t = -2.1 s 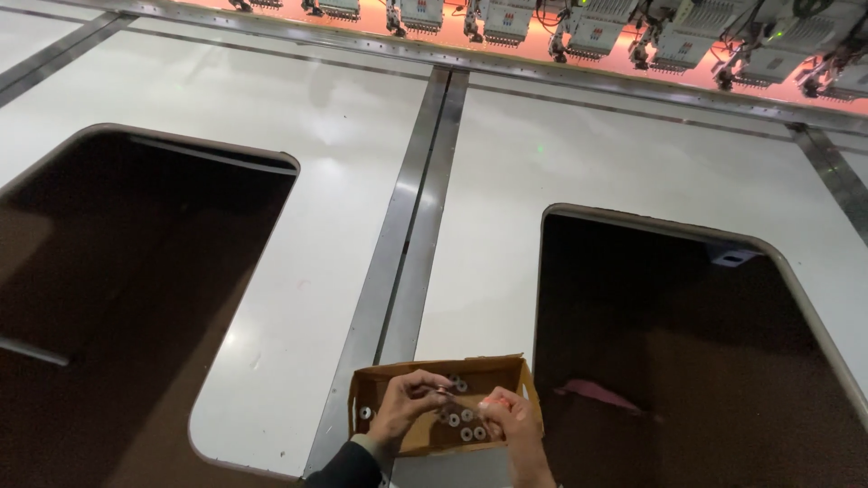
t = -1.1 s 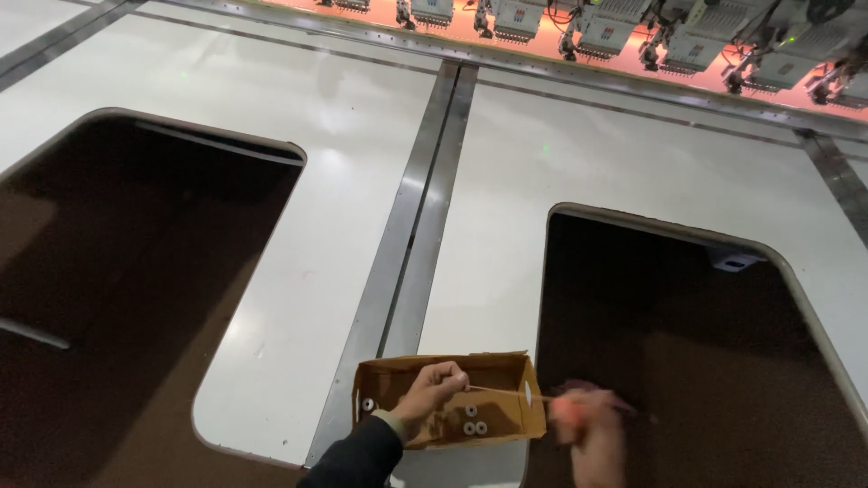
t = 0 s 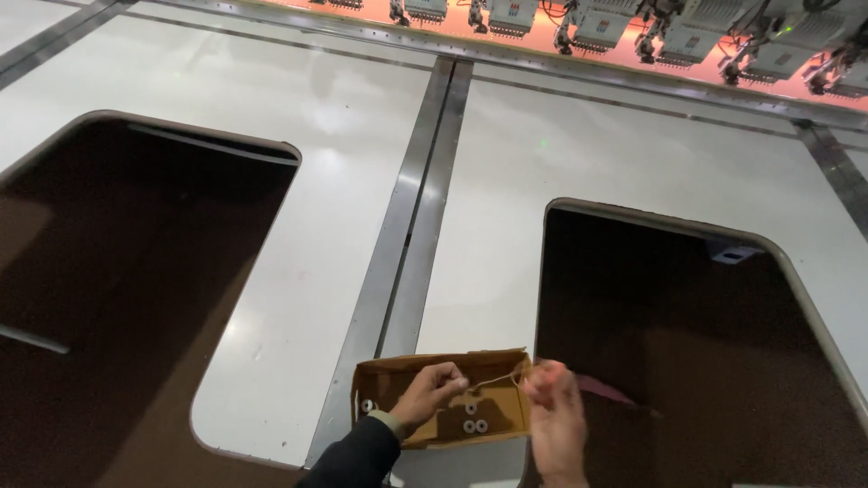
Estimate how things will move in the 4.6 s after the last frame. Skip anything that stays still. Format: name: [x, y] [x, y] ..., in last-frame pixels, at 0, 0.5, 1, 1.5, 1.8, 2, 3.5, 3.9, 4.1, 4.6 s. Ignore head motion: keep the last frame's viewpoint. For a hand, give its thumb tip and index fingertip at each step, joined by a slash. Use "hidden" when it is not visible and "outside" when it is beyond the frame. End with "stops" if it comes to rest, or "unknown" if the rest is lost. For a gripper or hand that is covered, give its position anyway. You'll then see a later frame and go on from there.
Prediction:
orange thread wad: [547, 378] [491, 374] [478, 407] [497, 405] [506, 403] [498, 395] [527, 377] [496, 400] [501, 406] [508, 402]
left hand: [468, 382]/[459, 391] [472, 388]/[469, 397] [458, 388]/[461, 386] [446, 365]/[446, 376] [448, 393]/[434, 386] [441, 402]/[447, 389] [469, 376]/[461, 389] [475, 393]/[473, 399] [465, 393]/[471, 393] [464, 398]/[458, 380]
right hand: [552, 377]/[536, 379] [496, 385]/[479, 375] [460, 405]/[474, 420] [474, 401]/[493, 423] [485, 392]/[496, 422] [489, 384]/[496, 413] [533, 376]/[507, 378] [483, 392]/[494, 417] [478, 402]/[497, 421] [486, 395]/[502, 419]

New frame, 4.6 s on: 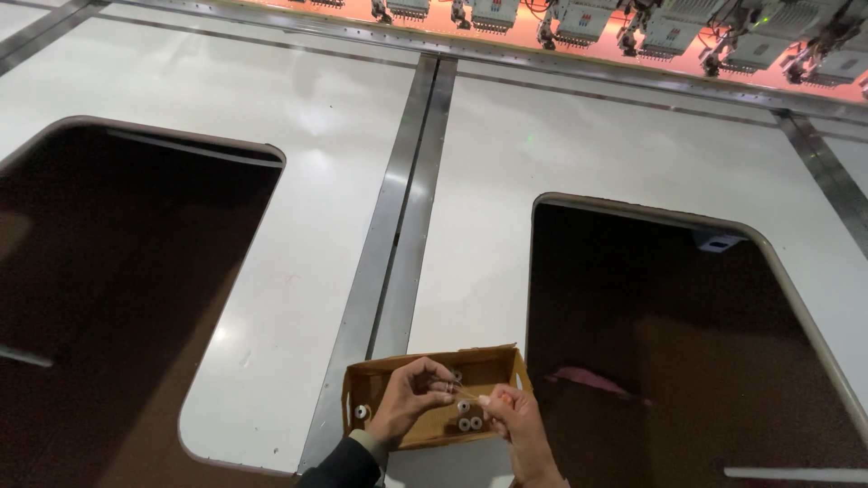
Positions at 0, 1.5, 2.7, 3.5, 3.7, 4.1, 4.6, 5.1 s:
orange thread wad: [500, 400] hidden [485, 405] [576, 368] [448, 372] [594, 377] [584, 385] [561, 391]
small metal bobbin: hidden hidden [450, 401] [417, 381] [436, 388] [405, 382] [408, 389] [416, 383]
left hand: [456, 398]/[450, 380] [487, 382]/[486, 390] [461, 410]/[463, 398] [414, 388]/[416, 378] [428, 395]/[431, 388] [408, 382]/[409, 378] [411, 394]/[410, 386] [414, 390]/[411, 381]
right hand: [478, 394]/[495, 418] [500, 375]/[515, 385] [464, 401]/[488, 417] [570, 370]/[560, 359] [444, 401]/[445, 377] [585, 383]/[581, 390] [589, 372]/[576, 371] [560, 387]/[550, 406]

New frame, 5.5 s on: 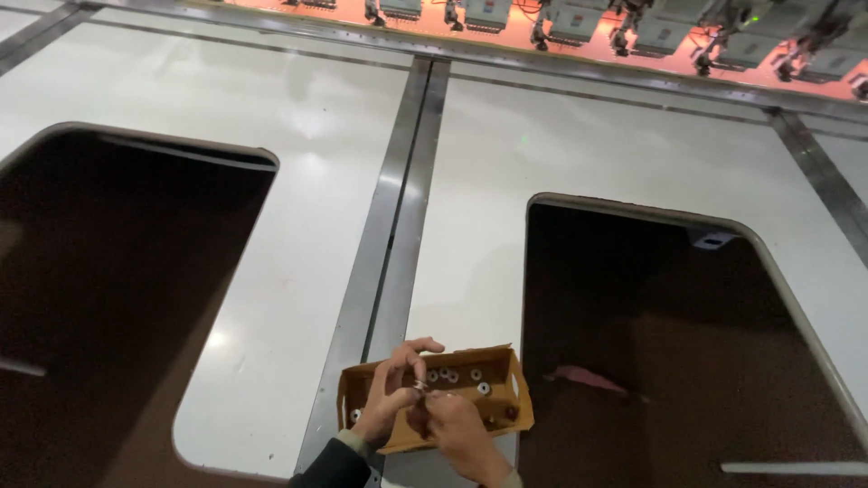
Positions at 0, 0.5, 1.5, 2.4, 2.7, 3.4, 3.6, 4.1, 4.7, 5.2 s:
orange thread wad: [566, 391] [574, 389] [567, 402] [462, 401] [466, 380] [475, 398] [483, 390] hidden hidden hidden
small metal bobbin: [419, 386] [364, 358] hidden hidden hidden hidden hidden hidden hidden hidden
small metal bobbin: hidden hidden [474, 379] [450, 378] [443, 381] [427, 387] [432, 381] hidden hidden hidden
left hand: [415, 397]/[415, 387] [370, 359]/[371, 360] [482, 375]/[477, 390] [461, 373]/[451, 389] [469, 393]/[462, 400] [432, 378]/[429, 383] [429, 386]/[429, 375] [421, 377]/[433, 350] [464, 309]/[466, 293] [558, 189]/[556, 155]
right hand: [427, 413]/[421, 419] [587, 382]/[586, 394] [578, 394]/[554, 407] [470, 390]/[457, 401] [469, 382]/[462, 395] [458, 395]/[478, 410] [464, 386]/[479, 404] [441, 382]/[439, 383] [471, 355]/[473, 353] [600, 171]/[615, 148]

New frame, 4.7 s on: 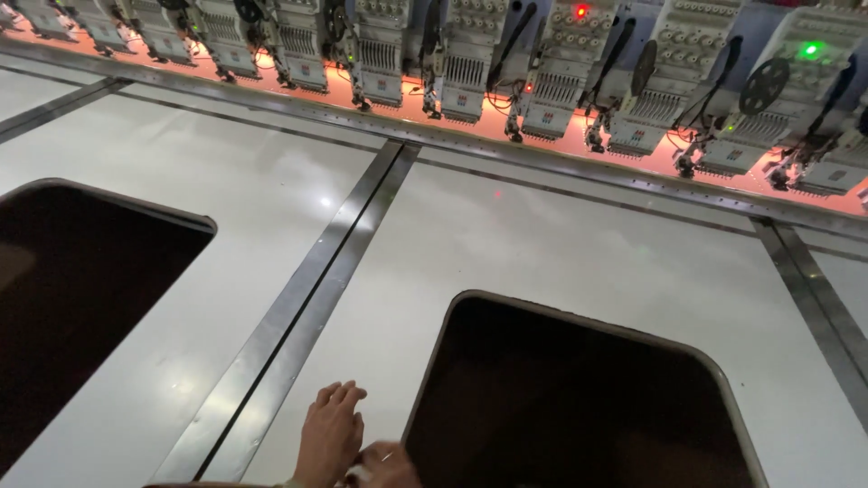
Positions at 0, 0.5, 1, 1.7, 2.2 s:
left hand: [356, 412]/[365, 393] [494, 284]/[493, 249] [537, 211]/[535, 183] [531, 166]/[527, 164] [531, 176]/[529, 175]
right hand: [356, 468]/[358, 467] [529, 273]/[548, 249] [559, 200]/[576, 184] [541, 197]/[550, 187] [554, 176]/[556, 165]

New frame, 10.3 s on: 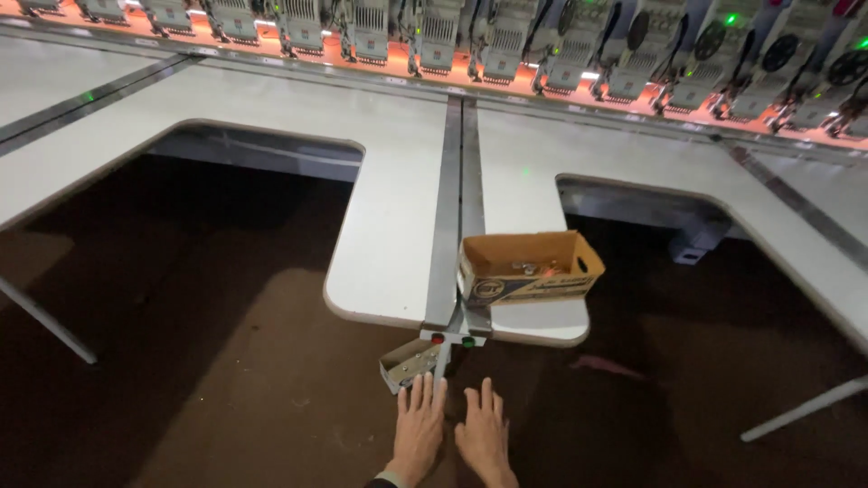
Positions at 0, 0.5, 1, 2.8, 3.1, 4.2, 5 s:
orange thread wad: [549, 270] [549, 270] hidden hidden [552, 272] [535, 278] [554, 295]
left hand: [435, 414]/[442, 378] [480, 379]/[484, 335] [480, 311]/[493, 268] [545, 268]/[539, 270] [543, 270]/[541, 277] [550, 264]/[537, 276] [527, 276]/[519, 286]
right hand: [462, 424]/[464, 390] [488, 376]/[498, 343] [522, 302]/[533, 275] [539, 280]/[543, 291] [553, 268]/[545, 268] [533, 280]/[529, 283] [551, 277]/[542, 292]

